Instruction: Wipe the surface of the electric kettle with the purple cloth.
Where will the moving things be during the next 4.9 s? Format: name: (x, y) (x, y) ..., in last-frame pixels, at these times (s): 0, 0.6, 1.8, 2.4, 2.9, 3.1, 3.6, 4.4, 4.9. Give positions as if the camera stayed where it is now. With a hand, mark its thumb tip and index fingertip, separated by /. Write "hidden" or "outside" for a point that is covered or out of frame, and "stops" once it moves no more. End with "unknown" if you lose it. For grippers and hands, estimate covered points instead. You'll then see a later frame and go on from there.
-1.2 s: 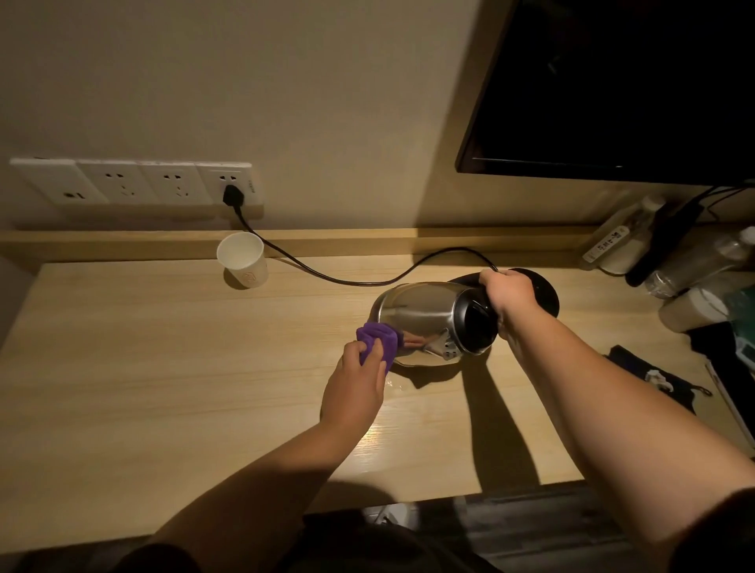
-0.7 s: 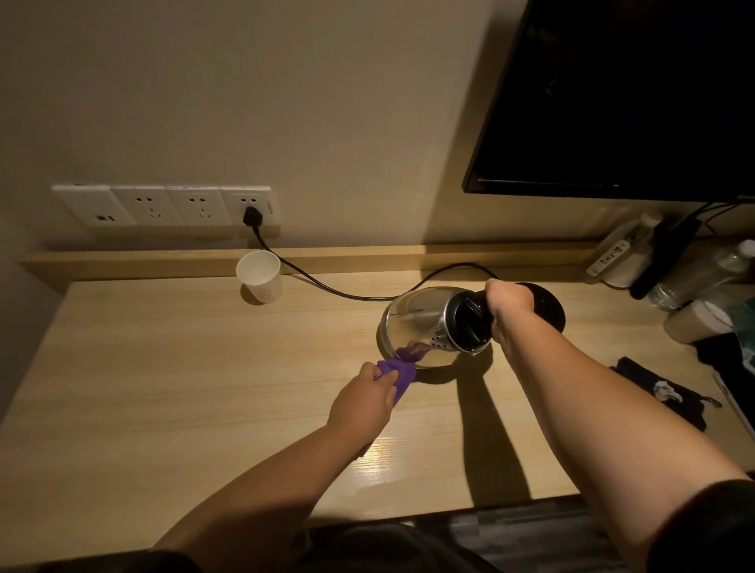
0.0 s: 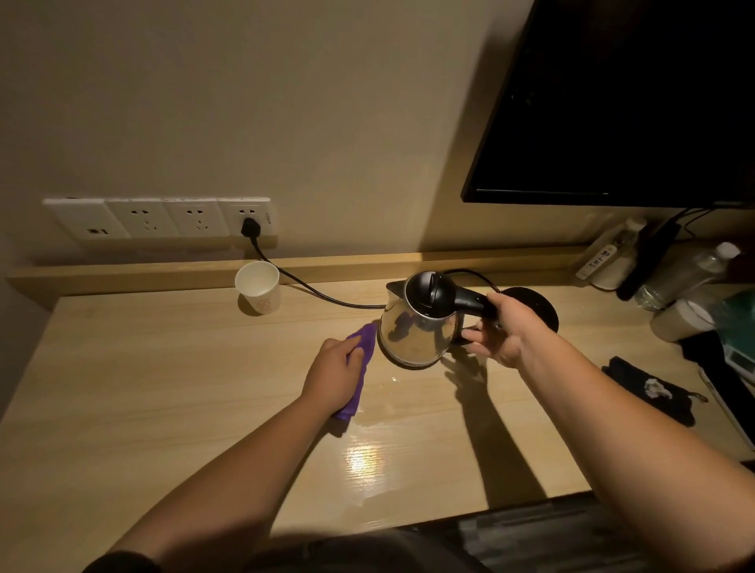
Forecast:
stainless steel electric kettle: (421, 321) (424, 322) (453, 317) (456, 317) (462, 317) (455, 315) (450, 308) (454, 311) (436, 304)
purple cloth: (360, 360) (374, 344) (434, 279) (436, 285) (446, 289) (403, 298) (484, 295) (421, 297) (446, 312)
left hand: (356, 344)/(356, 330) (368, 322)/(366, 308) (431, 286)/(424, 277) (428, 280)/(427, 282) (443, 313)/(440, 286) (402, 308)/(398, 295) (480, 327)/(484, 294) (422, 314)/(413, 295) (423, 359)/(447, 317)
right hand: (483, 295)/(474, 311) (447, 309)/(464, 312) (491, 307)/(491, 323) (501, 305)/(496, 323) (510, 306)/(494, 325) (508, 303)/(495, 324) (511, 296)/(489, 316) (504, 292)/(486, 312) (491, 288)/(479, 311)

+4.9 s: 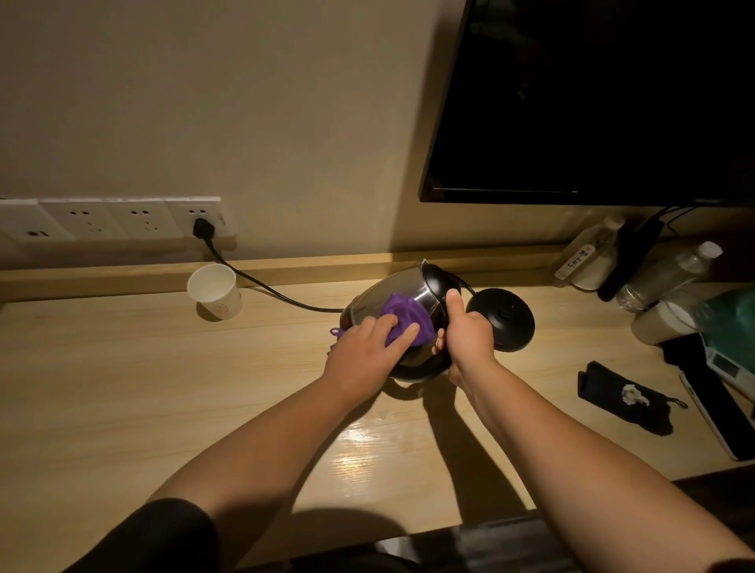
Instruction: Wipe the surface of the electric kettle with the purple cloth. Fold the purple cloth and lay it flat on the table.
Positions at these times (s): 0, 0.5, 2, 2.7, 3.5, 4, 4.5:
stainless steel electric kettle: (399, 310) (403, 316) (408, 319) (416, 318) (448, 322) stops
purple cloth: (407, 319) (369, 346) (354, 334) (397, 369) (350, 413) (270, 482) (146, 523)
left hand: (384, 369)/(407, 325) (352, 392)/(370, 346) (359, 339)/(351, 339) (391, 402)/(398, 368) (357, 385)/(371, 385) (276, 439)/(290, 461) (118, 523)/(128, 506)
right hand: (453, 294)/(441, 318) (454, 296)/(441, 318) (454, 298)/(452, 328) (459, 294)/(460, 319) (484, 299)/(498, 268) (300, 437)/(300, 431) (200, 500)/(200, 488)

